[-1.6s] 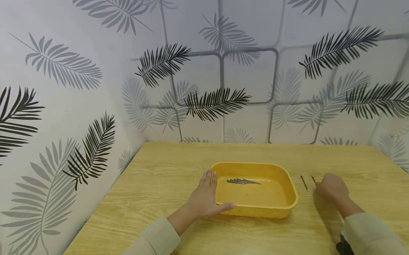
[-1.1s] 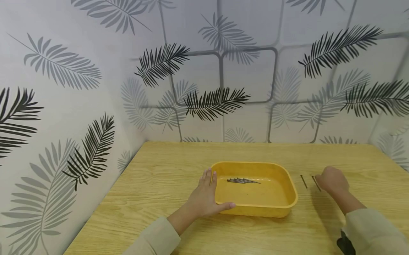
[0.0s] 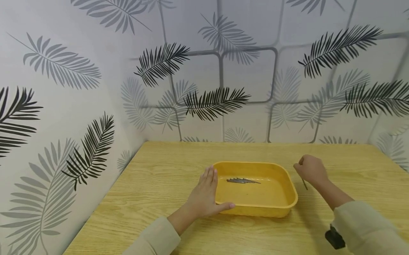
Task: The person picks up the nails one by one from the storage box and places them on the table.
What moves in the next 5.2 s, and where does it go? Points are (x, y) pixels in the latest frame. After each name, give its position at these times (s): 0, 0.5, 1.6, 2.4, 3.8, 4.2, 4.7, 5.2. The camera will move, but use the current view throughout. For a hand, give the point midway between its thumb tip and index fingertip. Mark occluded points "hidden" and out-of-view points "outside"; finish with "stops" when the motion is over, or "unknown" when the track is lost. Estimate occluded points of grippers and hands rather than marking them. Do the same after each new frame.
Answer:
dark metal nail: (252, 181) (252, 181) (252, 181) (252, 181) (252, 182) (253, 180) (255, 175) (256, 172)
right hand: (293, 166) (281, 160) (257, 169) (252, 177) (256, 179) (257, 179) (261, 178) (261, 174)

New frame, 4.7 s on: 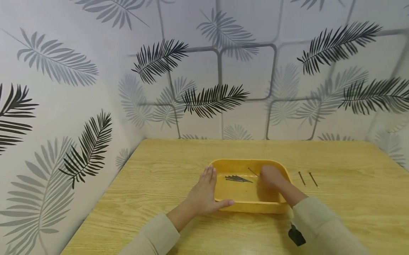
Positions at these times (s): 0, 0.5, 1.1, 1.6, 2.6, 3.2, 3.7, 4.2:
dark metal nail: (253, 172) (255, 169) (257, 161) (262, 156) (277, 153) (285, 154) (294, 156) (299, 157)
right hand: (260, 175) (260, 171) (259, 166) (264, 162) (276, 157) (283, 159) (290, 163) (297, 164)

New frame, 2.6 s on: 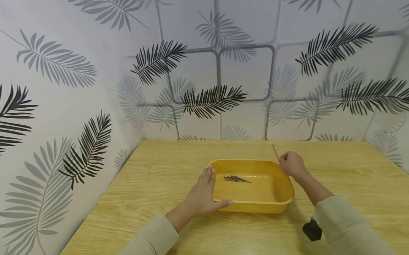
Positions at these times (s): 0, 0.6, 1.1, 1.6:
dark metal nail: (276, 153) (284, 155) (292, 156) (298, 158)
right hand: (275, 158) (282, 159) (289, 163) (295, 165)

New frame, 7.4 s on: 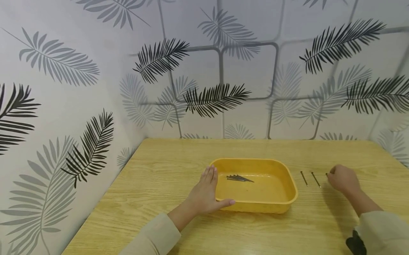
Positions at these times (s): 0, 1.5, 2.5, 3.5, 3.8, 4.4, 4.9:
right hand: (322, 175) (297, 160) (281, 158) (264, 165) (260, 167) (252, 170) (246, 172)

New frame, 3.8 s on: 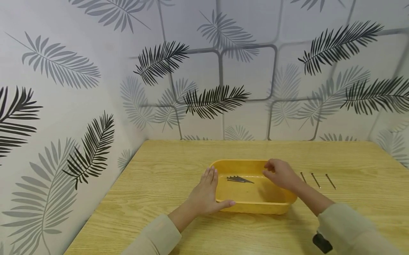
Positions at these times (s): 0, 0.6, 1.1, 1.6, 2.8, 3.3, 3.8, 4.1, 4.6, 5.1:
dark metal nail: (246, 180) (246, 180) (246, 180) (246, 180) (244, 179) (244, 180) (245, 179) (245, 176) (247, 172) (249, 168)
right hand: (260, 168) (252, 171) (246, 173) (245, 174) (249, 177) (249, 178) (249, 176) (249, 175) (251, 172) (253, 169)

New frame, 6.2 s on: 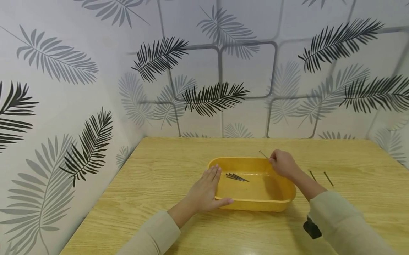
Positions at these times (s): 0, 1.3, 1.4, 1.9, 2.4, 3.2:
dark metal nail: (265, 155) (284, 152) (286, 152) (290, 155) (297, 156) (304, 158)
right hand: (266, 158) (284, 156) (285, 156) (290, 158) (295, 159) (302, 161)

